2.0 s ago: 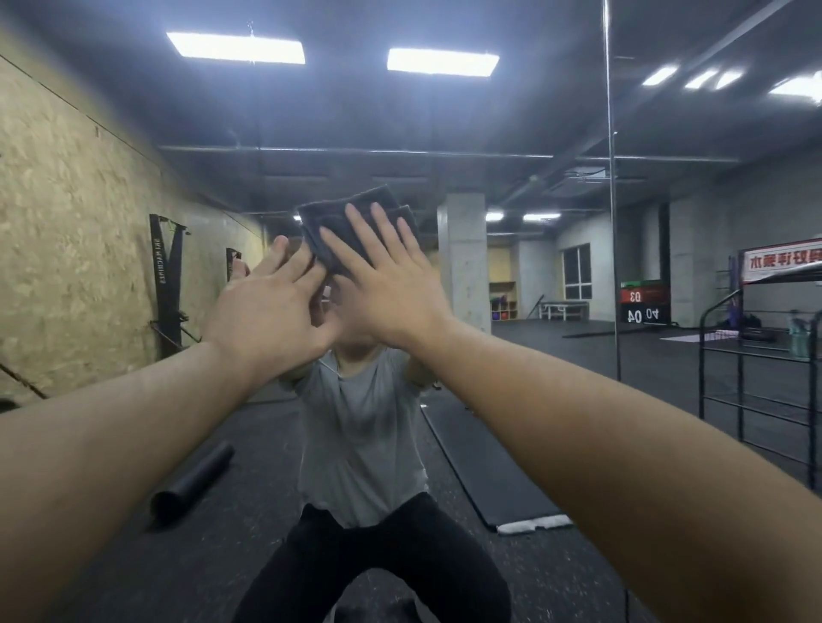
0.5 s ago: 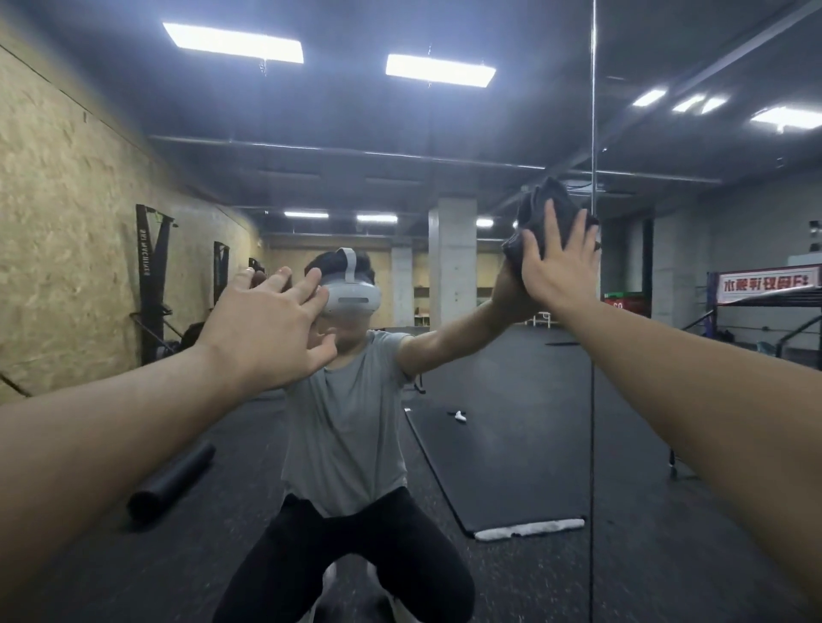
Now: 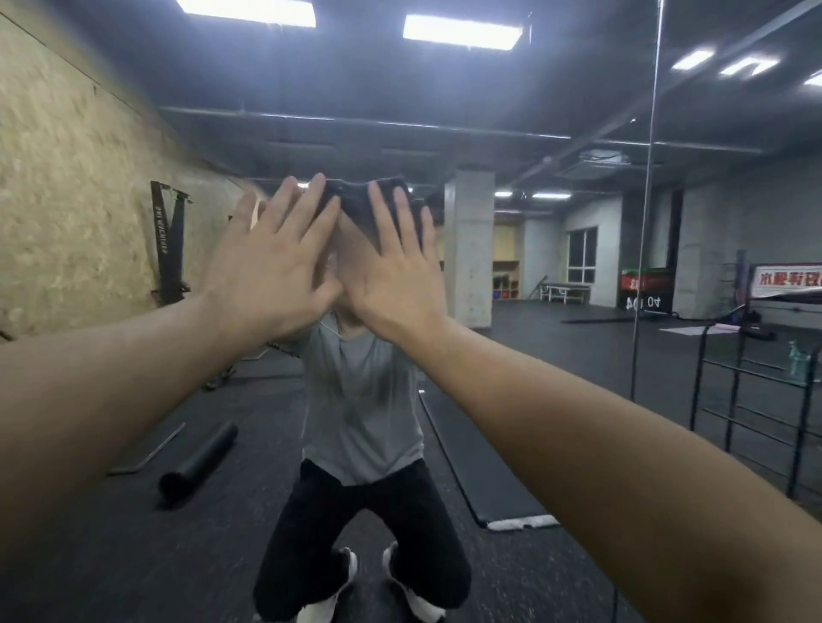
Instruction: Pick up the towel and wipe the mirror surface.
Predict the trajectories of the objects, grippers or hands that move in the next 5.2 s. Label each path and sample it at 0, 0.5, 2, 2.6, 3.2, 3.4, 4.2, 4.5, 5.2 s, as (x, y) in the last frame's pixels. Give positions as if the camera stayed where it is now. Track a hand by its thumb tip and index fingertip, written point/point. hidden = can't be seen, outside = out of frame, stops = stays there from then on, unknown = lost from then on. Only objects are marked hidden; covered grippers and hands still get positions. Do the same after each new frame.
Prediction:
dark gray towel: (379, 218) (566, 179) (621, 69) (510, 60) outside outside outside outside outside
left hand: (333, 262)/(324, 193) (358, 170)/(360, 112) (375, 3)/outside (357, 16)/outside outside outside outside outside outside
right hand: (350, 258)/(347, 211) (547, 202)/(558, 160) (599, 72)/(636, 63) (500, 94)/(492, 50) outside outside outside outside outside

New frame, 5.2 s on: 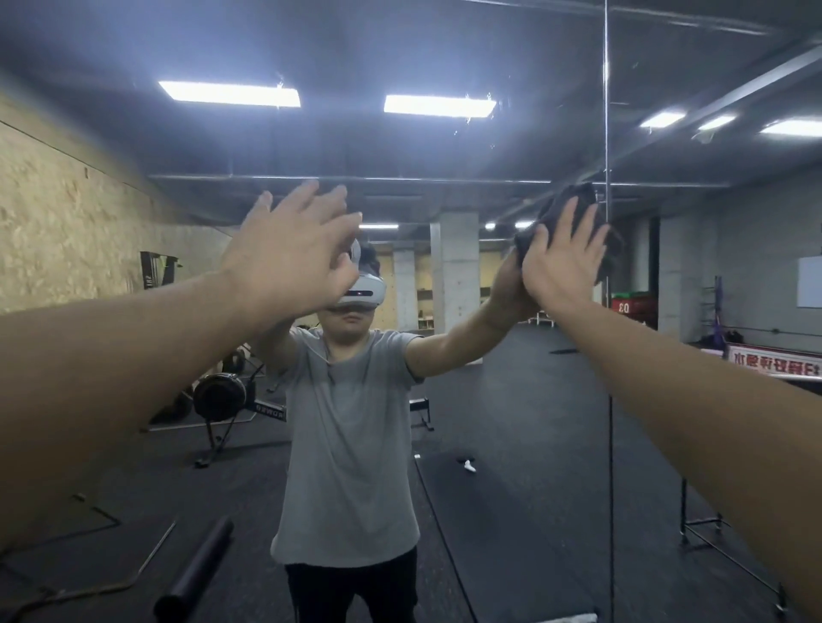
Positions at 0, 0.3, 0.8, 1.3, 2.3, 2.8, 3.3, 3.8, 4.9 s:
dark gray towel: (568, 231) (411, 212) (506, 210) (462, 159) (539, 127) (457, 100) (527, 79) (460, 55) (552, 30)
left hand: (343, 256)/(349, 226) (351, 230)/(350, 205) (362, 237)/(350, 207) (364, 241)/(349, 208) (361, 174)/(353, 129) (367, 168)/(353, 136) (379, 176)/(363, 123) (377, 168)/(362, 128) (382, 173)/(362, 129)
right hand: (542, 226)/(575, 197) (376, 242)/(380, 193) (482, 236)/(485, 189) (437, 171)/(455, 125) (518, 123)/(538, 83) (439, 122)/(434, 79) (505, 74)/(522, 34) (436, 70)/(436, 25) (526, 26)/outside

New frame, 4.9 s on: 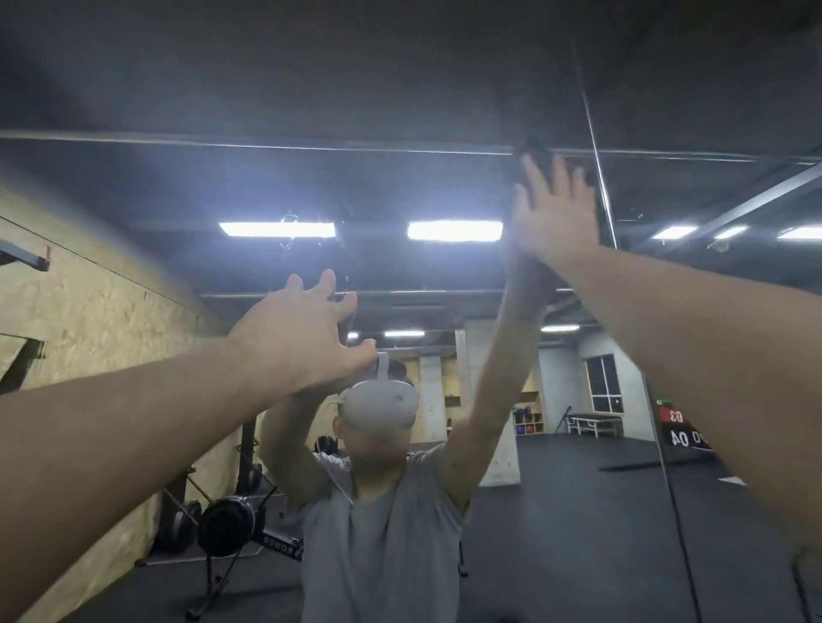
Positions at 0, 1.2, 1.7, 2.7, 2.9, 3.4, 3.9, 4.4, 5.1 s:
dark gray towel: (548, 190) (524, 213) (433, 301) (393, 331) (393, 330) (393, 260) (388, 223) (117, 177) (229, 183)
left hand: (377, 335)/(361, 288) (375, 340)/(359, 287) (352, 369)/(350, 311) (241, 391)/(247, 325) (238, 392)/(245, 325) (195, 338)/(211, 322) (103, 275)/(127, 234) (1, 258)/(40, 210) (13, 259)/(29, 249)
right hand: (521, 189)/(532, 157) (501, 217)/(512, 183) (417, 323)/(408, 280) (376, 352)/(381, 303) (374, 350)/(383, 301) (366, 273)/(380, 232) (359, 217)/(384, 182) (86, 197)/(99, 152) (200, 186)/(225, 148)

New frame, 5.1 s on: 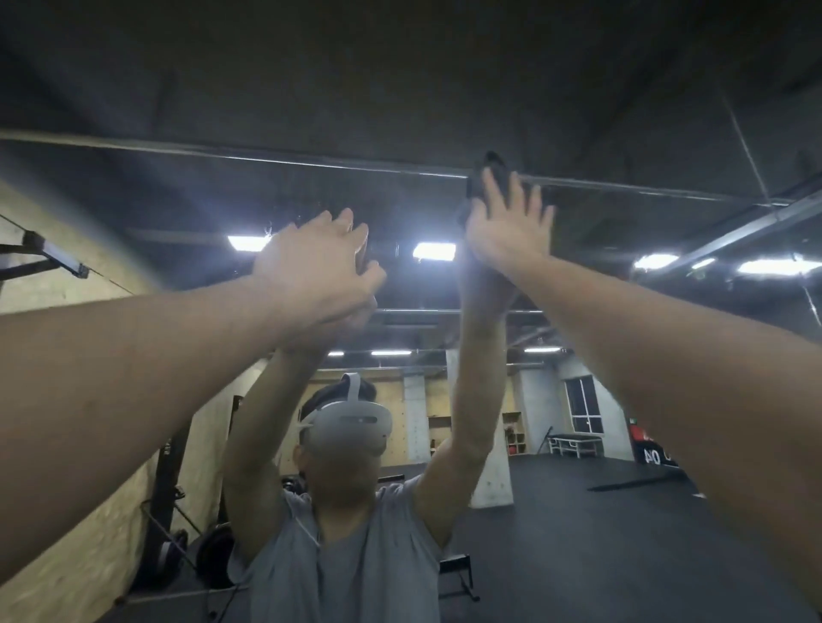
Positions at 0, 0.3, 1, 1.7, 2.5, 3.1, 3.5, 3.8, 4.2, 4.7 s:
dark gray towel: (501, 200) (387, 200) (498, 248) (613, 303) (481, 313) (456, 277) (521, 329) (557, 353) (368, 370) (614, 396)
left hand: (369, 259)/(352, 251) (370, 268)/(363, 220) (363, 304)/(346, 257) (385, 328)/(358, 282) (381, 349)/(353, 292) (355, 392)/(328, 327) (365, 399)/(328, 326) (354, 420)/(325, 337) (359, 494)/(326, 357) (392, 464)/(324, 370)
right hand: (482, 202)/(494, 170) (377, 216)/(369, 179) (473, 253)/(487, 216) (596, 308)/(606, 274) (456, 337)/(457, 290) (431, 292)/(437, 248) (499, 341)/(500, 297) (531, 351)/(558, 314) (358, 410)/(356, 355) (585, 409)/(601, 364)

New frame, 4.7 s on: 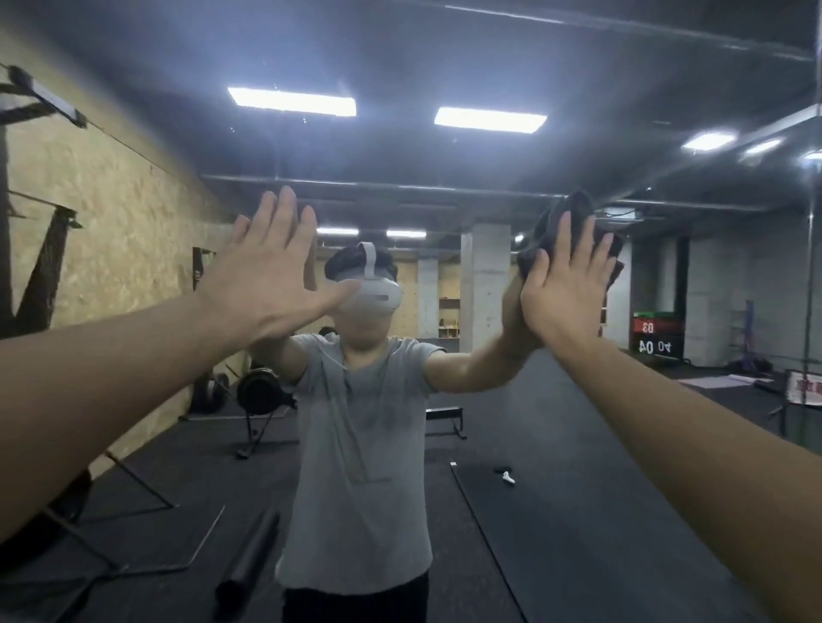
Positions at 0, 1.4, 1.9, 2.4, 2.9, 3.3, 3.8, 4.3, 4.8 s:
dark gray towel: (570, 244) (340, 290) (572, 302) (361, 324) (589, 333) (420, 338) (481, 367) (432, 381) (397, 406)
left hand: (359, 276)/(305, 200) (328, 351)/(292, 278) (339, 368)/(299, 294) (331, 394)/(293, 303) (304, 396)/(286, 321) (283, 423)/(281, 338) (289, 418)/(281, 340) (269, 472)/(266, 394) (272, 478)/(263, 395)
right hand: (541, 254)/(566, 216) (310, 328)/(314, 276) (548, 318)/(570, 281) (336, 361)/(334, 310) (567, 343)/(590, 308) (385, 363)/(410, 317) (458, 395)/(466, 346) (395, 403)/(428, 360) (375, 442)/(374, 389)

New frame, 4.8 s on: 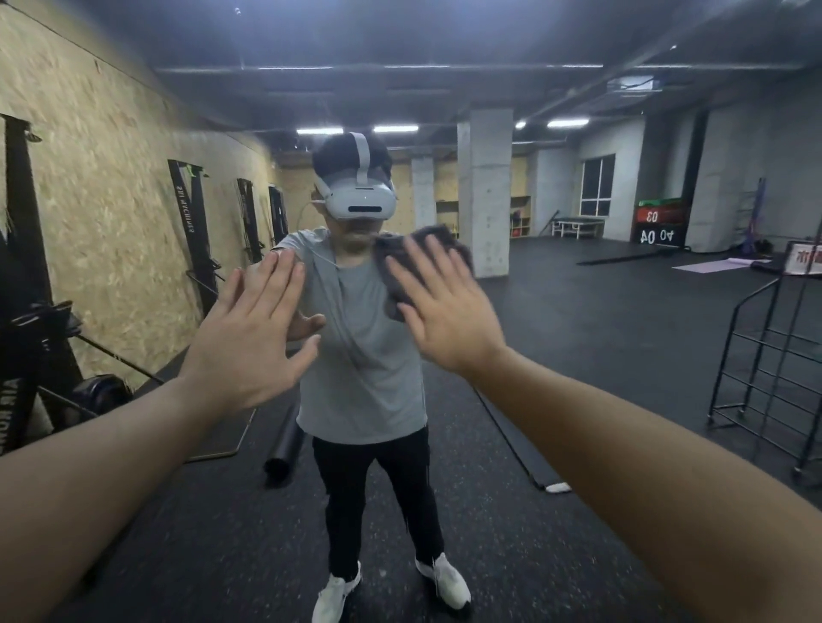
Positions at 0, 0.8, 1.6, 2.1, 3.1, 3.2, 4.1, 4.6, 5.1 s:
dark gray towel: (421, 267) (364, 308) (587, 309) (331, 372) (490, 360) (429, 378) (541, 375) (376, 434) (391, 441)
left hand: (313, 335)/(291, 263) (291, 370)/(274, 310) (309, 394)/(290, 335) (300, 406)/(284, 344) (295, 439)/(270, 383) (286, 446)/(266, 385) (297, 463)/(268, 395) (289, 496)/(255, 429) (291, 521)/(271, 463)
right hand: (403, 302)/(397, 253) (331, 343)/(342, 288) (563, 323)/(596, 294) (301, 413)/(303, 362) (463, 379)/(491, 344) (403, 402)/(424, 360) (521, 395)/(546, 362) (353, 465)/(362, 419) (382, 476)/(374, 436)

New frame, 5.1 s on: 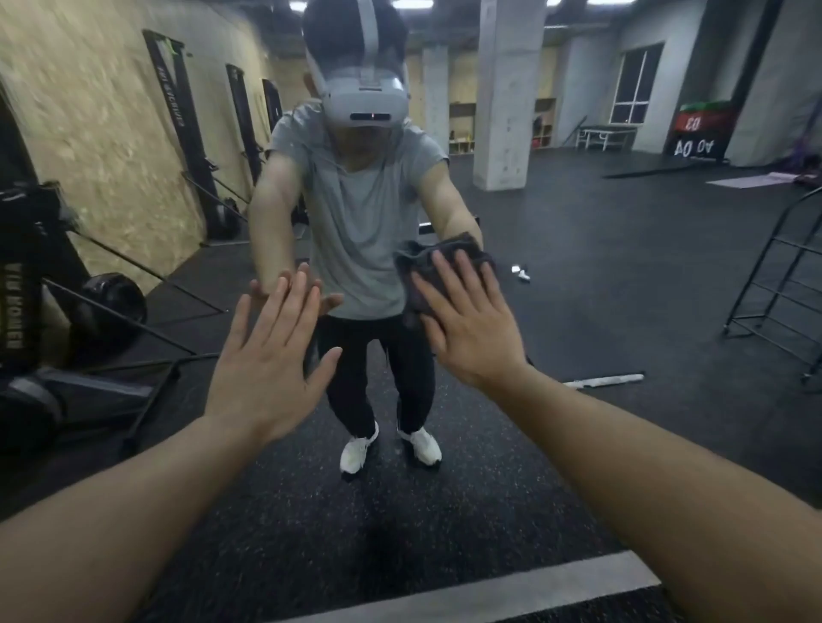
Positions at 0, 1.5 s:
dark gray towel: (443, 274) (573, 325)
left hand: (335, 344)/(306, 287) (345, 390)/(326, 333)
right hand: (431, 313)/(423, 267) (549, 337)/(585, 308)

